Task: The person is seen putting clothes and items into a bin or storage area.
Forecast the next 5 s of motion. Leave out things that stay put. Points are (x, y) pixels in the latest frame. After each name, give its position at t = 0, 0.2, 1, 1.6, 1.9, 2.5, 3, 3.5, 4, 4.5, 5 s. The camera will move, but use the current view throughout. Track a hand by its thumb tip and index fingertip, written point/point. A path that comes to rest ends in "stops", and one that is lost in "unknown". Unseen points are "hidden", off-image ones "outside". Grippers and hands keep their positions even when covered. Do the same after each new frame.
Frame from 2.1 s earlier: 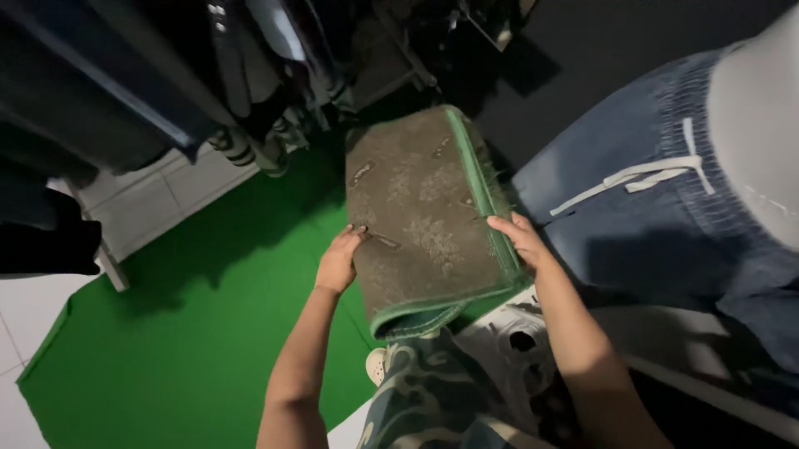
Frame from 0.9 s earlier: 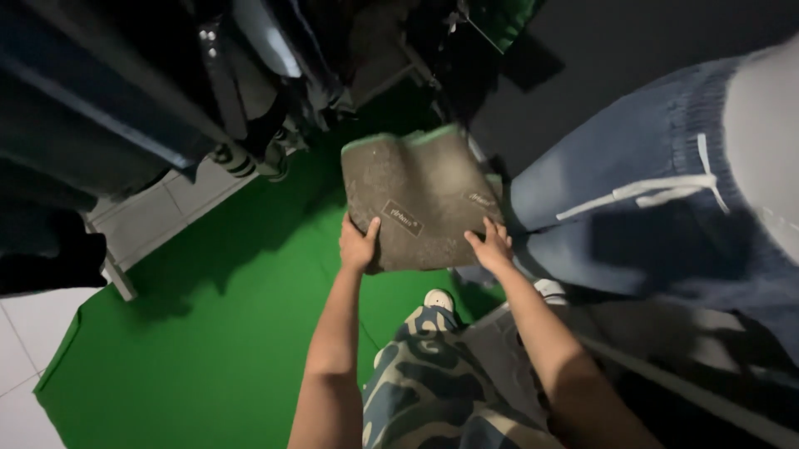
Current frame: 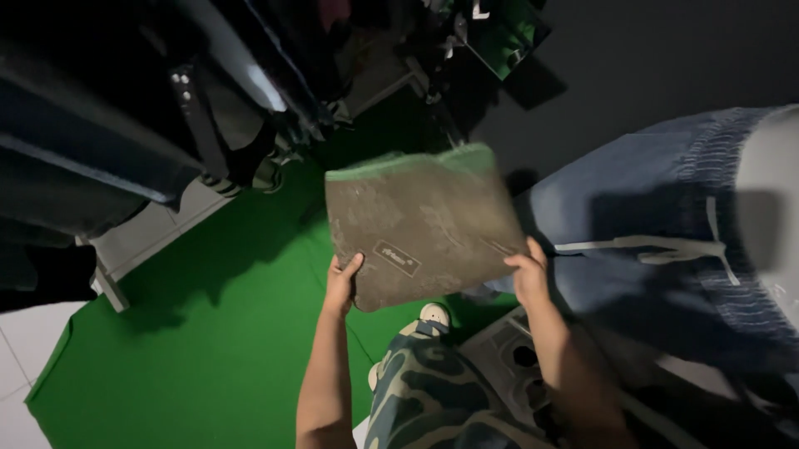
folded brown mat with green trim: (422, 228) (442, 243) (425, 227) (416, 225) (421, 228) (407, 251) stops
black tripod stand: (204, 131) (204, 131) (204, 131) (204, 131) (204, 131) (204, 131) (204, 131) (204, 131) (204, 131) (229, 103) (233, 97)
left hand: (362, 255)/(358, 246) (381, 258)/(373, 253) (372, 248)/(357, 248) (393, 272)/(377, 249) (402, 274)/(385, 247) (425, 290)/(407, 254) (462, 308)/(456, 265) (348, 335)/(329, 293) (248, 311)/(209, 279) (229, 255)/(182, 227) (239, 254)/(195, 228)
right hand: (509, 256)/(516, 232) (509, 270)/(518, 259) (500, 247)/(513, 245) (484, 272)/(482, 237) (474, 265)/(476, 234) (474, 275)/(470, 243) (507, 294)/(510, 262) (404, 318)/(401, 284) (298, 244)/(284, 206) (195, 93)/(222, 13) (193, 84)/(227, 26)

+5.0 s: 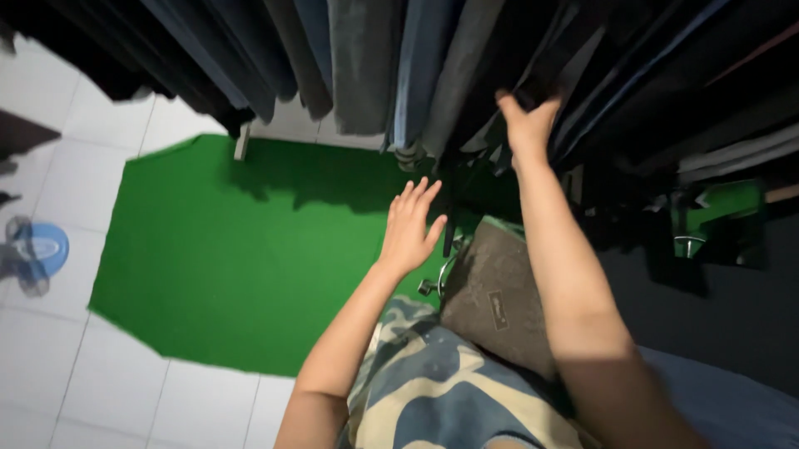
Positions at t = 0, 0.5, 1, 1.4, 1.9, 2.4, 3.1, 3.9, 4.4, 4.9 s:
black tripod stand: (512, 118) (488, 135) (425, 174) (453, 197) (491, 225) (487, 240) (435, 244) stops
left hand: (443, 219)/(435, 182) (403, 228)/(387, 195) (369, 241)/(349, 211) (364, 246)/(344, 216) (408, 246)/(396, 213) (419, 255)/(408, 222) (401, 272)/(385, 239) (277, 360)/(243, 343) outside outside
right hand: (502, 94)/(554, 78) (472, 93)/(487, 98) (398, 151)/(410, 150) (431, 172)/(443, 171) (474, 212)/(485, 210) (464, 232)/(475, 225) (492, 272)/(502, 271) (333, 318)/(314, 320) (221, 401)/(196, 407) outside

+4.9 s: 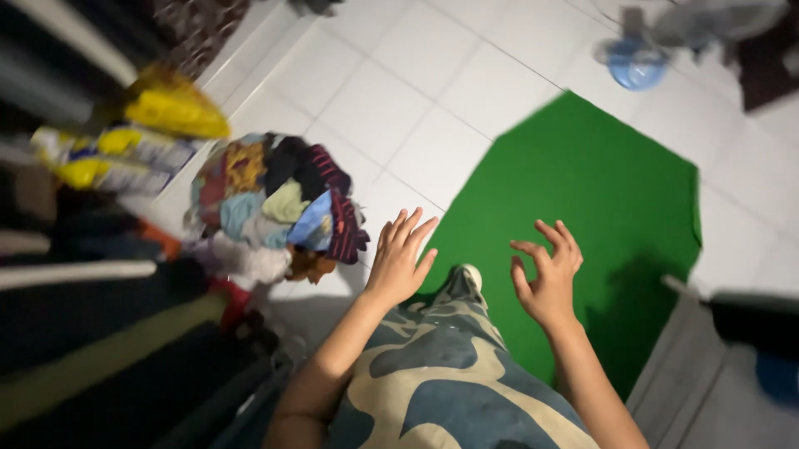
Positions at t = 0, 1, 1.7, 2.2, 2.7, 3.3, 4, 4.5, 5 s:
round basket heaped with clothes: (275, 206) (275, 206) (275, 206) (275, 206) (273, 204) (277, 201) (249, 192) (252, 190) (223, 177)
rust orange garment: (308, 264) (308, 264) (308, 264) (308, 264) (308, 264) (308, 277) (255, 253) (244, 247) (221, 229)
light grey drawstring garment: hidden hidden hidden hidden hidden hidden (309, 178) (294, 162) (268, 172)
left hand: (434, 253)/(433, 219) (401, 250)/(375, 236) (303, 240)/(276, 236) (308, 219)/(282, 230) (310, 228)/(299, 236) (301, 232)/(303, 230) (288, 218)/(268, 222) (278, 215)/(260, 217) (190, 174)/(181, 181)
right hand: (516, 262)/(516, 246) (459, 179)/(447, 171) (343, 193)/(321, 170) (324, 209)/(299, 178) (319, 204)/(303, 187) (302, 207)/(293, 200) (265, 191)/(250, 178) (253, 184)/(235, 171) (351, 169)/(344, 160)

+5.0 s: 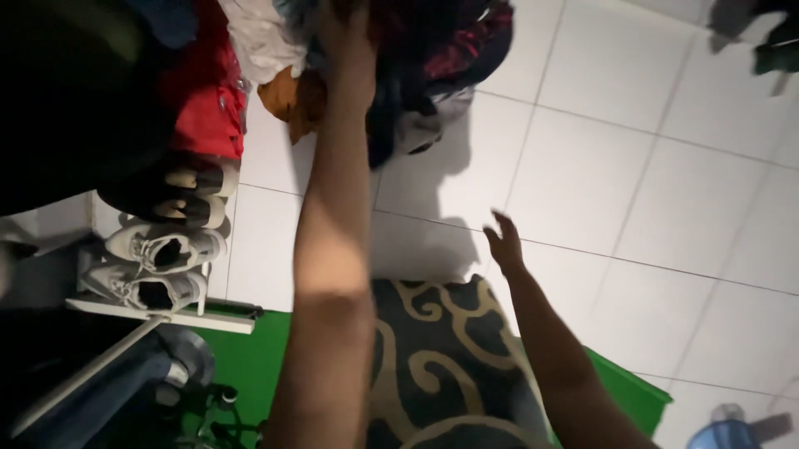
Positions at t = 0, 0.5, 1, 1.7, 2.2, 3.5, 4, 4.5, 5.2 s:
round basket heaped with clothes: (387, 44) (354, 16) (354, 16) (354, 16) (354, 16) (352, 38) (362, 31) (364, 11) (364, 11)
rust orange garment: (292, 100) (273, 126) (273, 126) (273, 126) (273, 126) (309, 113) (328, 122) (317, 93) (316, 76)
light grey drawstring garment: (431, 122) (388, 146) (388, 146) (388, 146) (388, 146) (372, 151) (395, 122) (370, 111) (376, 100)
left hand: (362, 5)/outside (381, 138)/(380, 120) (323, 163)/(275, 143) (296, 135)/(256, 143) (426, 178)/(407, 202) (406, 129)/(409, 131) (422, 76)/(396, 76) (384, 107)/(380, 98) (325, 162)/(321, 136)
right hand: (484, 228)/(494, 210) (521, 218)/(534, 187) (460, 154)/(462, 111) (384, 54)/(364, 27) (415, 52)/(386, 51) (331, 38)/(329, 43) outside (386, 1)/(370, 0) (409, 5)/(383, 5)

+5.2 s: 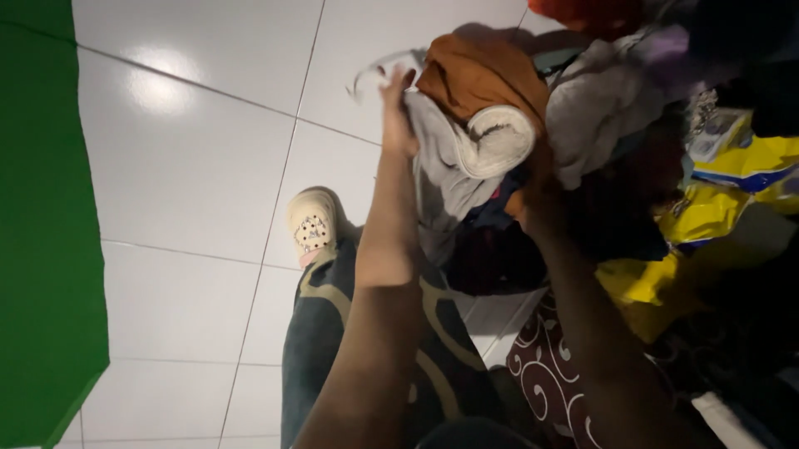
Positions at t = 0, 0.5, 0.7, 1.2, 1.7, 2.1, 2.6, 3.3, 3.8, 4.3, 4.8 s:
rust orange garment: (493, 85) (506, 85) (504, 97) (503, 96) (494, 143) (494, 143) (494, 143) (494, 143) hidden hidden hidden
light grey drawstring garment: (452, 156) (445, 184) (451, 170) (435, 168) (420, 151) (420, 151) (420, 151) (420, 151) (420, 151) hidden hidden
left hand: (392, 75)/(421, 68) (521, 179)/(515, 146) (492, 138)/(488, 127) (497, 151)/(489, 117) (483, 255)/(475, 197) (452, 356)/(439, 291) outside outside outside outside outside
right hand: (522, 195)/(530, 169) (525, 166)/(538, 142) (522, 172)/(535, 146) (522, 182)/(529, 160) (497, 224)/(539, 191) (489, 318)/(533, 285) (436, 426)/(466, 385) outside outside outside outside

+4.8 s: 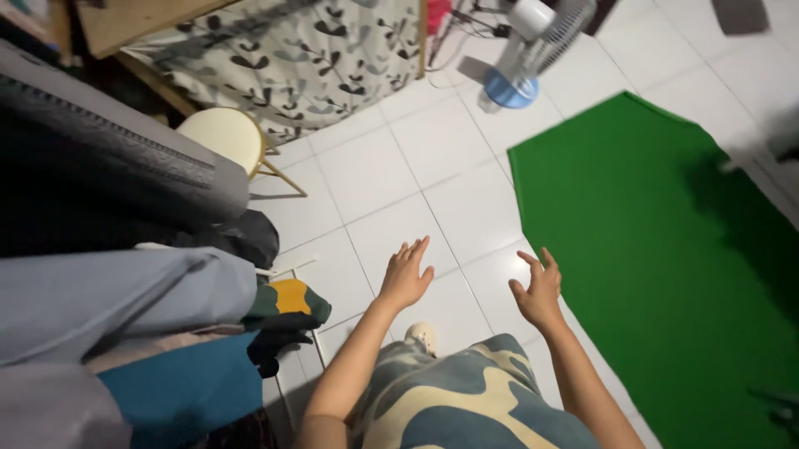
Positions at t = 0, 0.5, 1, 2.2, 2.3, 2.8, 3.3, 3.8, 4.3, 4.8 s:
left hand: (431, 268)/(424, 236) (446, 192)/(433, 166) (438, 145)/(420, 123) (300, 9)/outside outside outside outside outside outside outside
right hand: (511, 284)/(521, 254) (524, 186)/(524, 157) (512, 121)/(506, 92) outside outside outside outside outside outside outside

